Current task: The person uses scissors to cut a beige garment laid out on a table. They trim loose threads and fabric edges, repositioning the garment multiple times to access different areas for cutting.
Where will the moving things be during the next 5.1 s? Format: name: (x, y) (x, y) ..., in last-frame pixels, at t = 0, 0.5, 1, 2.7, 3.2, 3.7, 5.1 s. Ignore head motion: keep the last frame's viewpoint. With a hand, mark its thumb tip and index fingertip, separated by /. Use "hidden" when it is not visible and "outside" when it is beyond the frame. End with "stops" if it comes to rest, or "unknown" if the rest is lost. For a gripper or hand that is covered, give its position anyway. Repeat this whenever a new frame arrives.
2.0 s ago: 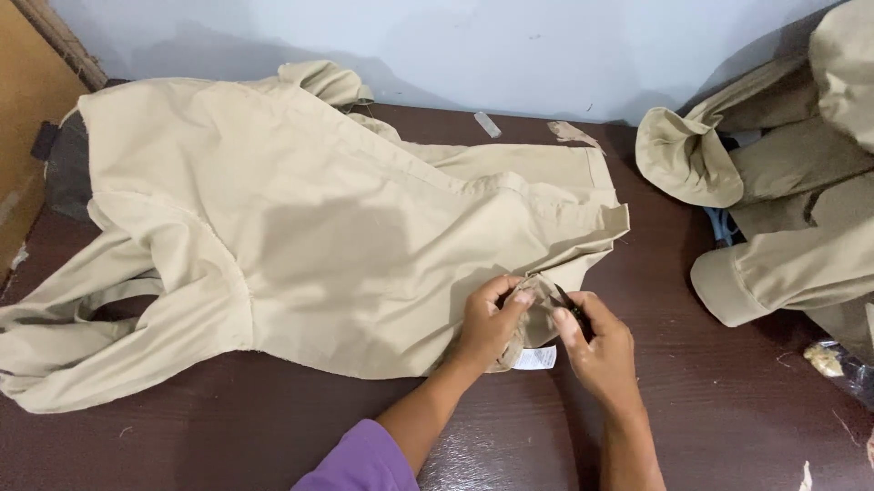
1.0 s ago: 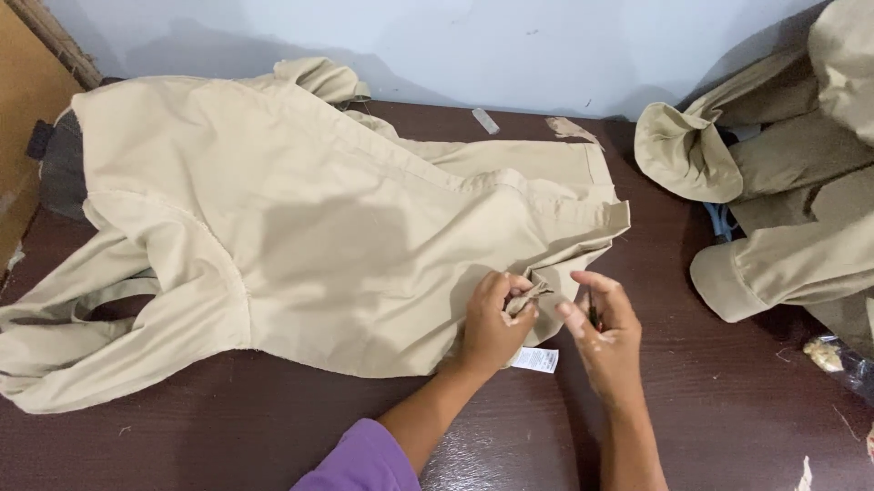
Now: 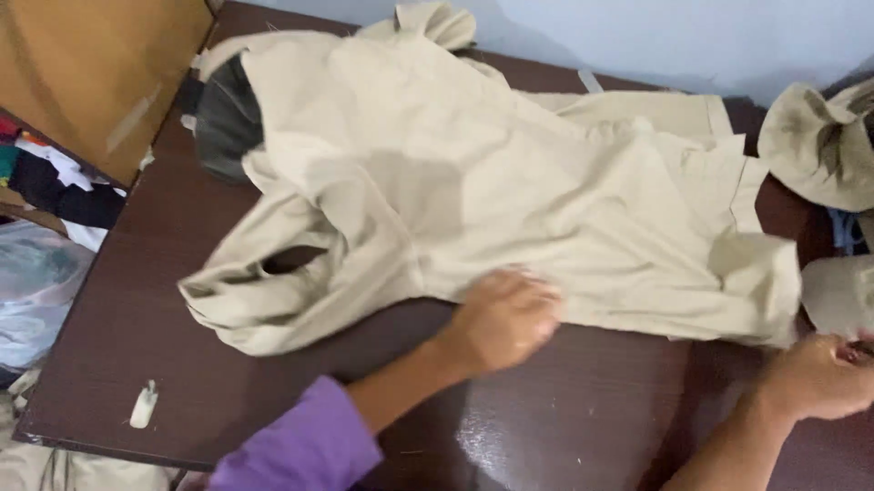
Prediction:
beige collared shirt: (485, 198) (473, 207) (489, 221) (499, 246) (564, 36) (475, 216) (545, 186)
black and red thread snips: (855, 352) (670, 283) (637, 296) (687, 205) hidden hidden (466, 339)
left hand: (553, 324)/(559, 308) (414, 280)/(441, 258) (453, 346)/(459, 298) (229, 43)/(221, 45) outside (194, 310)/(186, 261) (447, 271)/(440, 226)
right hand: (836, 349)/(844, 332) (652, 269)/(644, 278) (627, 303)/(637, 284) (686, 209)/(680, 198) unknown

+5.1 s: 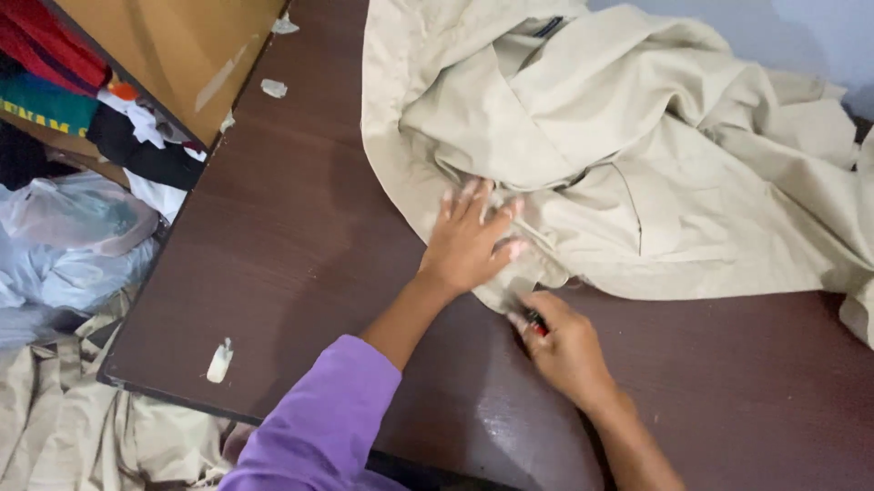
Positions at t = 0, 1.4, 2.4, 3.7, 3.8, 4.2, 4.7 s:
beige collared shirt: (642, 170) (624, 143) stops
black and red thread snips: (537, 322) (586, 285) (609, 276) (593, 285) (583, 290) (580, 289) (593, 303)
left hand: (523, 251)/(518, 204) (538, 287)/(531, 285) (536, 298)/(523, 300) (532, 287)/(524, 285) (535, 288)/(524, 289) (543, 296)/(527, 294) (535, 265)/(526, 268)
right hand: (519, 320)/(517, 301) (556, 285)/(550, 290) (583, 278)/(576, 283) (558, 289)/(554, 271) (553, 290)/(548, 273) (560, 290)/(548, 295) (567, 297)/(555, 292)

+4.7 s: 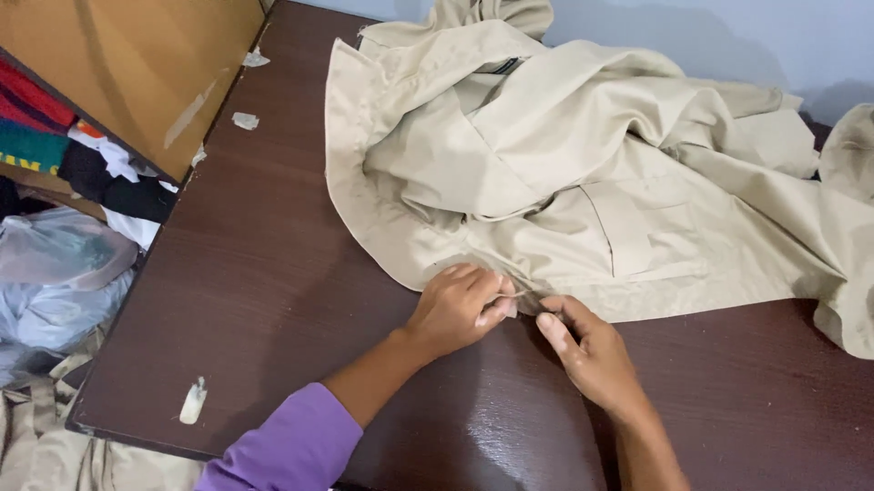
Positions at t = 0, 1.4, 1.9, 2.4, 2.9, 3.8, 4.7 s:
black and red thread snips: (567, 325) (550, 315) (566, 292) (577, 324) (583, 300) (594, 288) (569, 311)
left hand: (507, 290)/(499, 294) (505, 290)/(498, 298) (513, 329)/(490, 331) (504, 364)/(510, 306) (503, 376)/(502, 387) (462, 245)/(516, 259) (504, 307)/(502, 318)
right hand: (541, 320)/(530, 315) (537, 318)/(537, 304) (552, 294)/(548, 291) (553, 324)/(545, 306) (561, 291)/(560, 303) (570, 279)/(566, 295) (545, 305)/(531, 319)

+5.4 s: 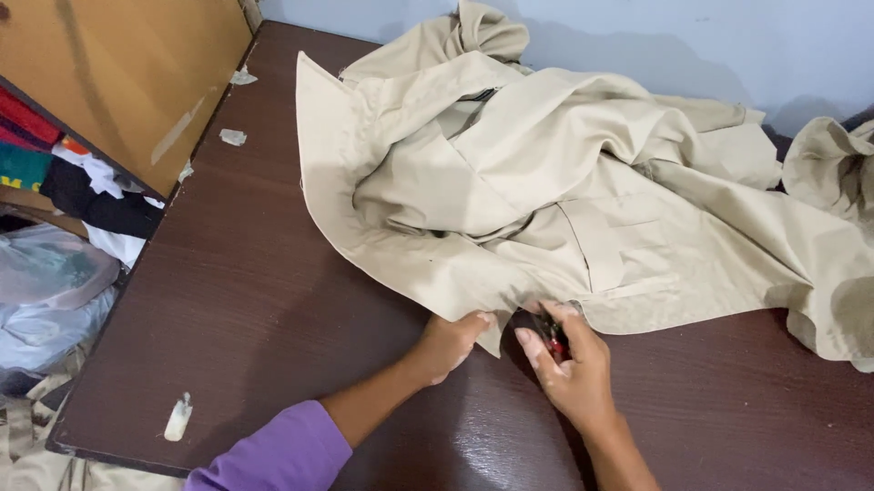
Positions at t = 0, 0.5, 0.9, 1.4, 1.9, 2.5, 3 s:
black and red thread snips: (550, 336) (524, 387) (540, 331) (566, 339) (549, 330) (533, 344) (616, 331)
left hand: (492, 318)/(496, 315) (492, 318)/(497, 309) (499, 327)/(501, 328) (499, 326)/(490, 335) (499, 326)/(490, 337) (495, 328)/(509, 324) (460, 438)/(469, 469)
right hand: (521, 335)/(529, 302) (492, 388)/(518, 398) (541, 333)/(531, 317) (551, 354)/(555, 324) (549, 344)/(563, 331) (512, 356)/(524, 346) (590, 338)/(585, 358)

